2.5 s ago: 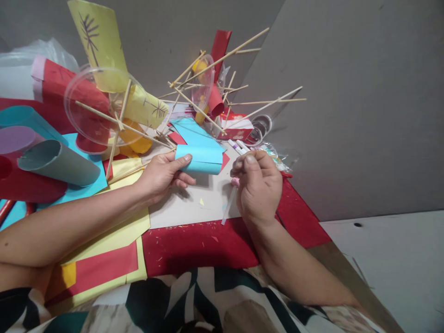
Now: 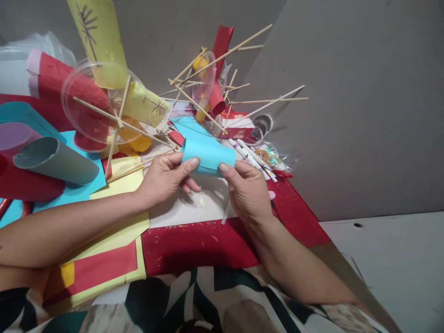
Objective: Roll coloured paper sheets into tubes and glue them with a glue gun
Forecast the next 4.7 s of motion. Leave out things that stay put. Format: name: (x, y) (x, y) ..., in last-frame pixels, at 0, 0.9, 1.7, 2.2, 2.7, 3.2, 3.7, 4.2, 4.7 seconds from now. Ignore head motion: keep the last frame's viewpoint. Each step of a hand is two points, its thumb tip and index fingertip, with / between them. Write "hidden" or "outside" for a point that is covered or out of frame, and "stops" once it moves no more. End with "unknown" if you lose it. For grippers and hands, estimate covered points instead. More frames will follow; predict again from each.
light blue paper sheet: (208, 157) (210, 154) (208, 158) (212, 160) (217, 164) (207, 187) (217, 198) (218, 181) (242, 152)
left hand: (211, 161)/(202, 170) (210, 162)/(204, 169) (209, 165)/(204, 174) (210, 163)/(205, 173) (198, 172)/(209, 156) (191, 189)/(202, 191) (204, 190)/(223, 185) (205, 187)/(190, 189) (196, 131)/(203, 149)
right hand: (218, 166)/(216, 166) (219, 164)/(215, 160) (217, 166)/(214, 167) (217, 165)/(216, 162) (226, 160)/(221, 162) (219, 170)/(216, 177) (235, 177)/(245, 152) (217, 177)/(224, 180) (225, 163)/(229, 166)

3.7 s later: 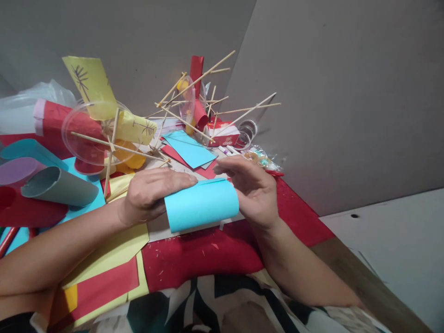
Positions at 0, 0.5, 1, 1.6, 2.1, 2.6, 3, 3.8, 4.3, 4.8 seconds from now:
light blue paper sheet: (202, 205) (205, 189) (225, 160) (214, 164) (209, 176) (202, 181) (191, 155) (196, 177) stops
left hand: (189, 199)/(205, 193) (193, 197)/(180, 199) (176, 149)/(186, 162) (184, 184)/(202, 167) (191, 201)/(200, 196) (187, 207)/(198, 208) (190, 168)/(182, 177) (195, 180)/(192, 182) (189, 171)/(189, 176) (190, 173)/(190, 179)
right hand: (218, 184)/(220, 162) (204, 185)/(212, 187) (211, 172)/(217, 174) (201, 188)/(205, 182) (199, 195)/(206, 191) unknown

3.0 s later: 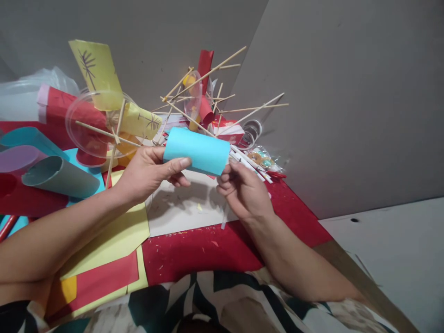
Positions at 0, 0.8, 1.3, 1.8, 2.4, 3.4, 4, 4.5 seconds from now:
light blue paper sheet: (197, 151) (200, 173) stops
left hand: (196, 163)/(188, 173) (199, 176)/(196, 179) (193, 167)/(193, 172) (194, 169)/(194, 176) (197, 173)/(195, 179) (202, 174)/(194, 184) (198, 172)/(197, 170) (199, 171)/(198, 172)
right hand: (225, 159)/(225, 172) (207, 176)/(207, 183) (211, 173)/(210, 177) (208, 175)/(208, 182) (208, 174)/(215, 191) (206, 175)/(207, 183) (210, 170)/(220, 187) (212, 170)/(220, 184)

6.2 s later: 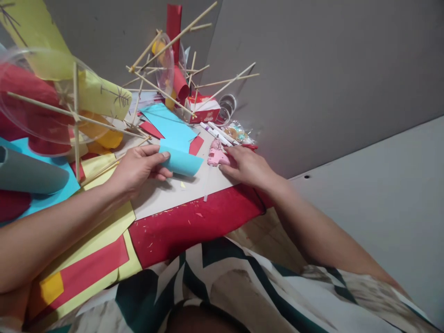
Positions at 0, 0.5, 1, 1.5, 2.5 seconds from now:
light blue paper sheet: (180, 160) (180, 160) (181, 163) (170, 181) (147, 188)
pink hot glue gun: (219, 156) (247, 148) (251, 130) (215, 130) (203, 154)
left hand: (171, 156)/(169, 159) (171, 161)/(170, 161) (175, 157)/(171, 158) (160, 163)/(152, 167) (127, 147)/(133, 176)
right hand: (221, 164)/(222, 153) (244, 156)/(247, 144) (231, 141)/(231, 150) (199, 142)/(198, 152) (189, 165)/(182, 169)

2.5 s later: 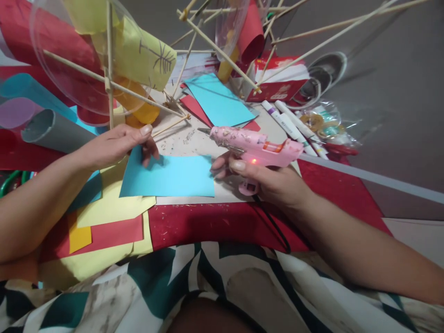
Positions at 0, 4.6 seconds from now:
light blue paper sheet: (170, 176) (153, 172)
pink hot glue gun: (255, 151) (242, 173)
left hand: (155, 124)/(158, 159) (196, 215)/(193, 191)
right hand: (228, 161)/(217, 163) (224, 178)/(211, 169)

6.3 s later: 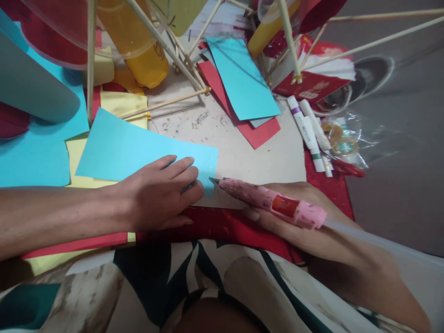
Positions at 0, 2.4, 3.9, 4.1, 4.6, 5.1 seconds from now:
light blue paper sheet: (146, 155) (149, 154) (148, 157) (190, 180) (208, 238) (218, 226)
pink hot glue gun: (271, 201) (309, 182) hidden hidden hidden hidden
left hand: (190, 216)/(193, 188) (190, 219)/(191, 195) (55, 161)/(32, 161) (85, 193)/(61, 188) unknown
right hand: (244, 209)/(222, 188) (272, 187)/(294, 190) (239, 209)/(226, 206) (226, 218)/(213, 213) (222, 220)/(225, 218) (235, 206)/(225, 205)

